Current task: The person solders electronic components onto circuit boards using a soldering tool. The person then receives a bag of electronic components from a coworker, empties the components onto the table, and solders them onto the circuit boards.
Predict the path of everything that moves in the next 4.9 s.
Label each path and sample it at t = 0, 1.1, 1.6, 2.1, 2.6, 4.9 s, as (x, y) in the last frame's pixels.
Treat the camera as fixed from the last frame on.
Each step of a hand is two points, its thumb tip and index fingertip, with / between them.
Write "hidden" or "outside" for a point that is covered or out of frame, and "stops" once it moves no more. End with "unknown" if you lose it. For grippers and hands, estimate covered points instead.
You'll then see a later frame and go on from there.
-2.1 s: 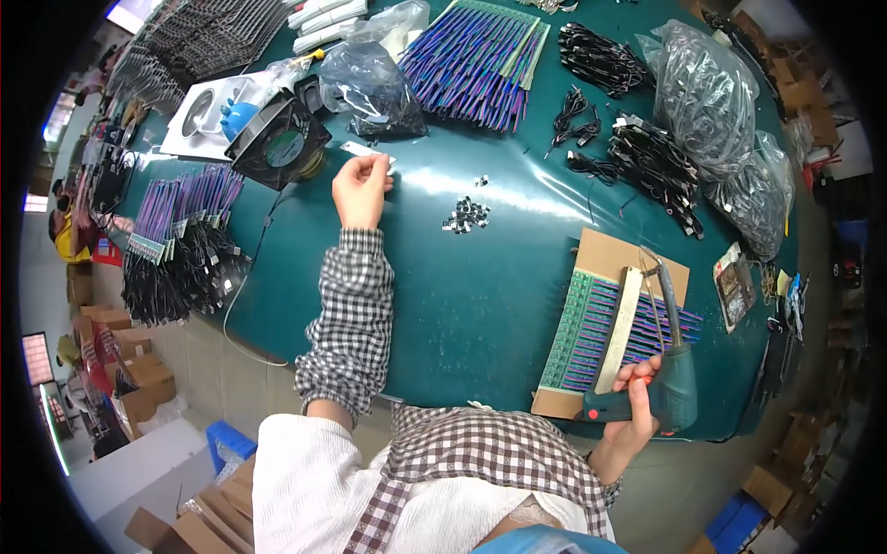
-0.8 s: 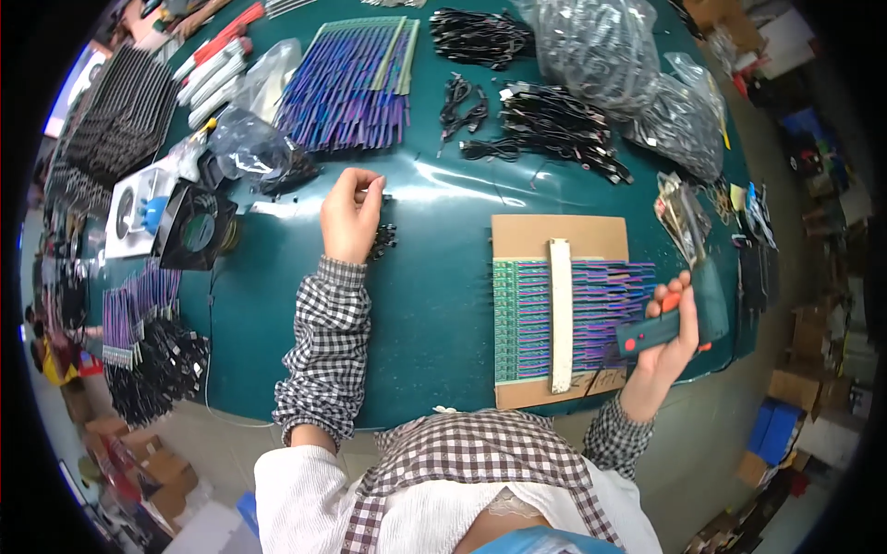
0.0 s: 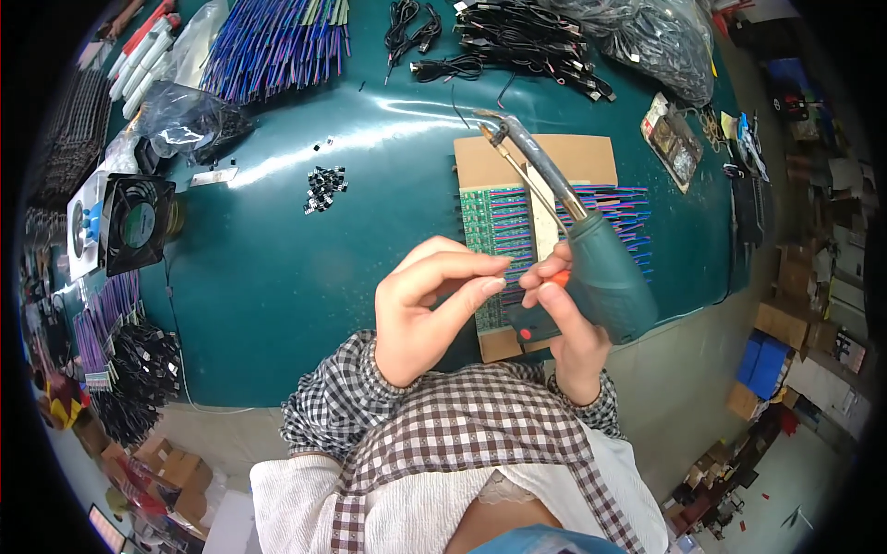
green soldering gun: (599, 256) (582, 272) (620, 315) (606, 350) (625, 326) (569, 365)
small black electronic component: (503, 274) (490, 293) (457, 254) (473, 260) stops
left hand: (491, 287)/(498, 262) (478, 293)/(478, 286) (451, 255)/(450, 253) (468, 257)/(466, 256) (460, 253)/(460, 251) (459, 262)/(460, 260)
right hand: (543, 290)/(556, 245) (522, 292)/(533, 267) (586, 340)/(581, 312) (578, 374)/(570, 339) (603, 348)/(594, 310) (527, 386)/(536, 376)

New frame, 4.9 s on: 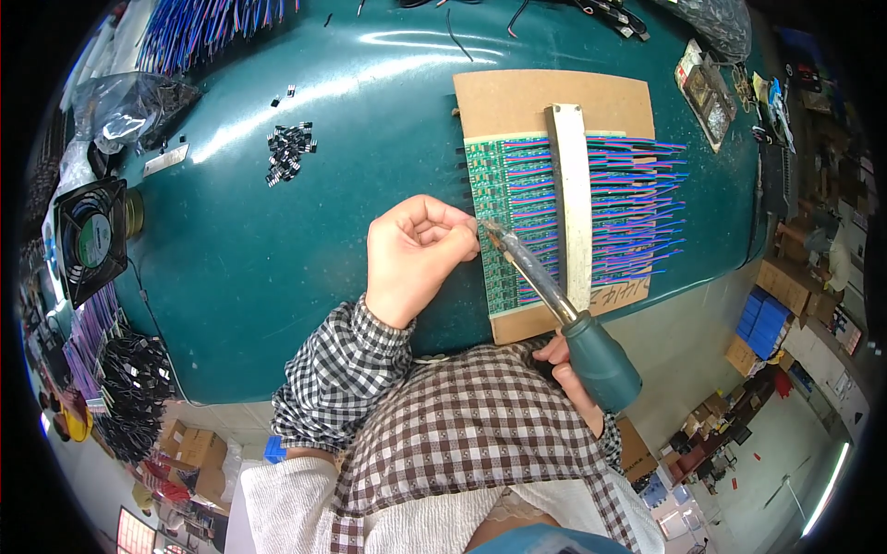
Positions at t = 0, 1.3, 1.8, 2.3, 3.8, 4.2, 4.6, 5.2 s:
right hand: (544, 367)/(554, 354) (547, 375)/(558, 348) (549, 368)/(562, 337) (551, 371)/(562, 345) (548, 369)/(555, 351) stops

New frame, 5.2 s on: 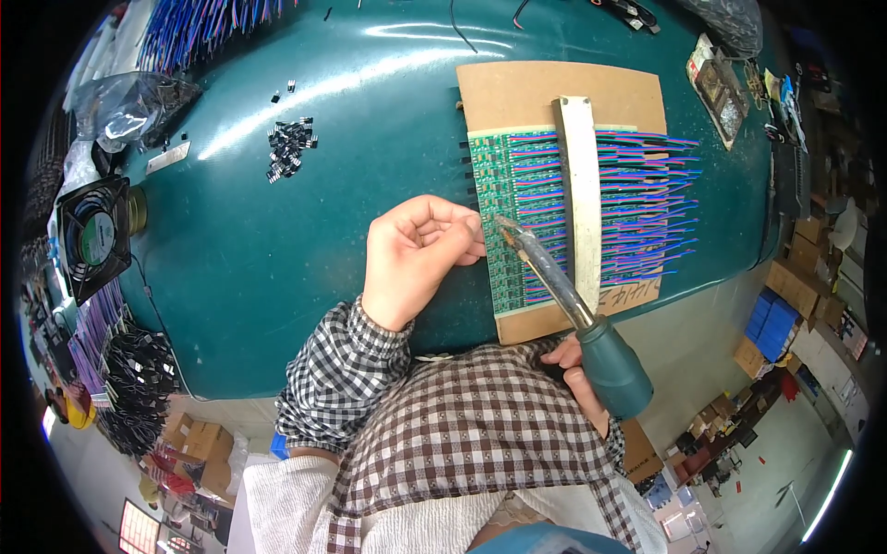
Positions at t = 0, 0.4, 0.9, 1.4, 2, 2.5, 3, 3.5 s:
green soldering gun: (606, 349) (623, 345) (644, 327) (662, 313) (658, 312) (624, 302) (628, 313) (627, 342)
small black electronic component: hidden hidden hidden (323, 150) (504, 304) (539, 329) (507, 306) (482, 228)
left hand: (471, 223)/(472, 221) (463, 220)/(471, 219) (372, 211)/(360, 192) (324, 155)/(311, 151) (496, 313)/(484, 309) (528, 339)/(525, 331) (493, 307)/(493, 297) (477, 229)/(472, 226)
right hand: (553, 372)/(565, 355) (575, 368)/(578, 353) (614, 353)/(603, 327) (635, 336)/(620, 312) (616, 343)/(610, 281) (546, 323)/(572, 291) (551, 326)/(572, 296) (582, 359)/(578, 336)

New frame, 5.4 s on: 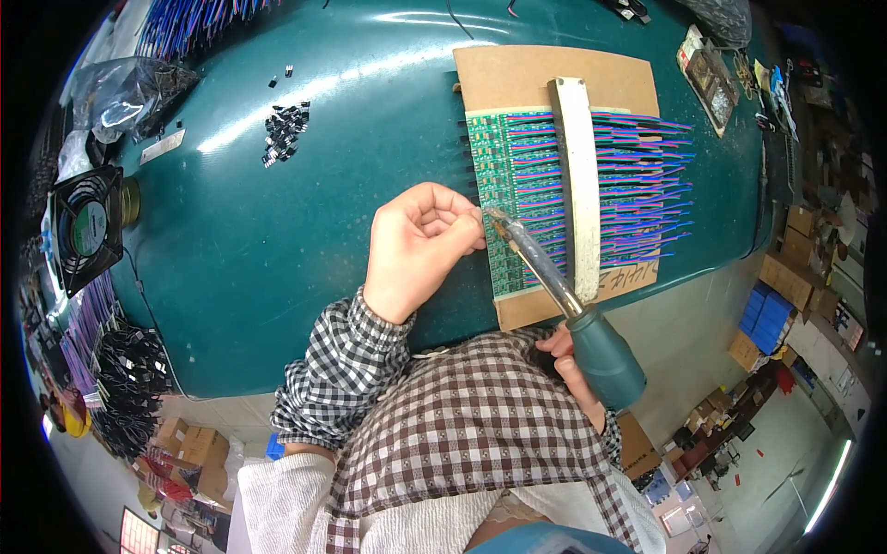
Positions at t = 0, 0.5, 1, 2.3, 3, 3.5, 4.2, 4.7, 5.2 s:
green soldering gun: (597, 339) (596, 342) (601, 346) (600, 347) (629, 327) (666, 300) (673, 300) (677, 290) (636, 259)
small black electronic component: (288, 71) (288, 71) (288, 71) (288, 71) (288, 71) (288, 71) (299, 67) (444, 169) (551, 292)
right hand: (546, 360)/(557, 337) (543, 363)/(556, 342) (551, 365)/(565, 339) (548, 366)/(562, 341) (594, 349)/(583, 327) (644, 320)/(629, 287) (653, 322)/(635, 284) (642, 312)/(623, 268) (558, 292)/(581, 247)

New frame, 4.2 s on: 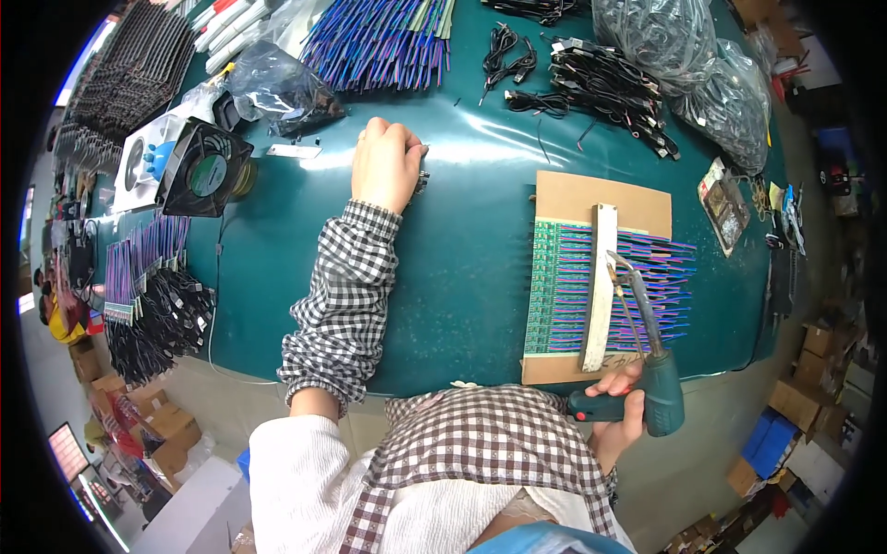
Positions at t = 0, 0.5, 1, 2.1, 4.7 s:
green soldering gun: (660, 378) (662, 366) (632, 337) (619, 402) (597, 421)
small black electronic component: (424, 147) (520, 252) (568, 350) (527, 310) (528, 305)
left hand: (418, 151)/(408, 143) (499, 254)/(494, 247) (539, 361)/(556, 359) (521, 306)/(519, 307) (520, 302)/(520, 303)
right hand: (641, 393)/(632, 365) (632, 379)/(623, 349) (572, 355)/(594, 325) (585, 411)/(585, 396) (550, 430)/(563, 416)

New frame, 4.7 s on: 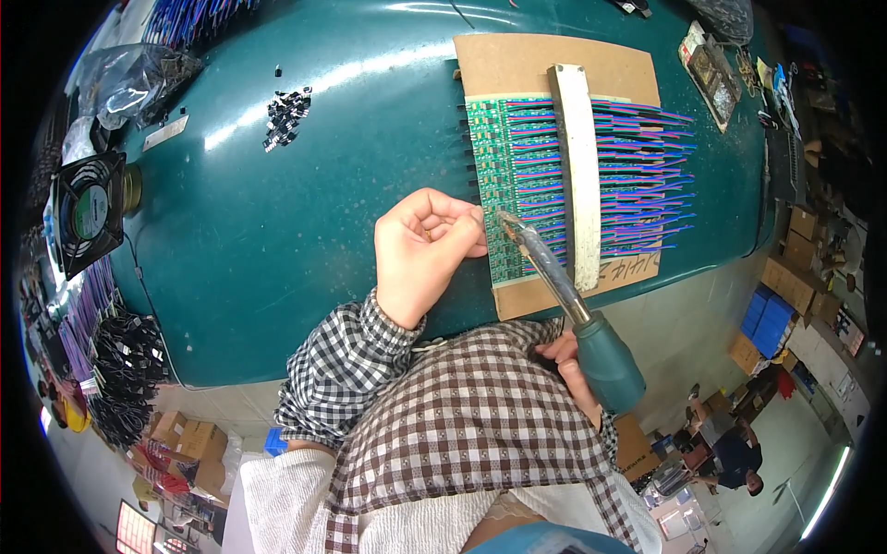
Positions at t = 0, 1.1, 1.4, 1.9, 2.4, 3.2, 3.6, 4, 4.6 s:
green soldering gun: (601, 345) (598, 341) (602, 342) (610, 344) (659, 290) (650, 196) (662, 272) (671, 268) (621, 263)
small black electronic component: hidden hidden hidden hidden hidden hidden hidden (468, 191) (529, 286)
left hand: (473, 212)/(474, 214) (471, 211)/(474, 214) (474, 214)/(472, 216) (471, 213)/(473, 216) (338, 149)/(333, 136) (331, 89)/(322, 85) (318, 97)/(315, 90) (434, 197)/(413, 160) (506, 293)/(496, 257)
right hand: (546, 364)/(559, 342) (551, 357)/(560, 336) (555, 359)/(564, 337) (571, 358)/(567, 330) (637, 311)/(624, 283) (643, 277)/(627, 266) (639, 286)/(626, 261) (626, 293)/(613, 246) (533, 290)/(563, 247)

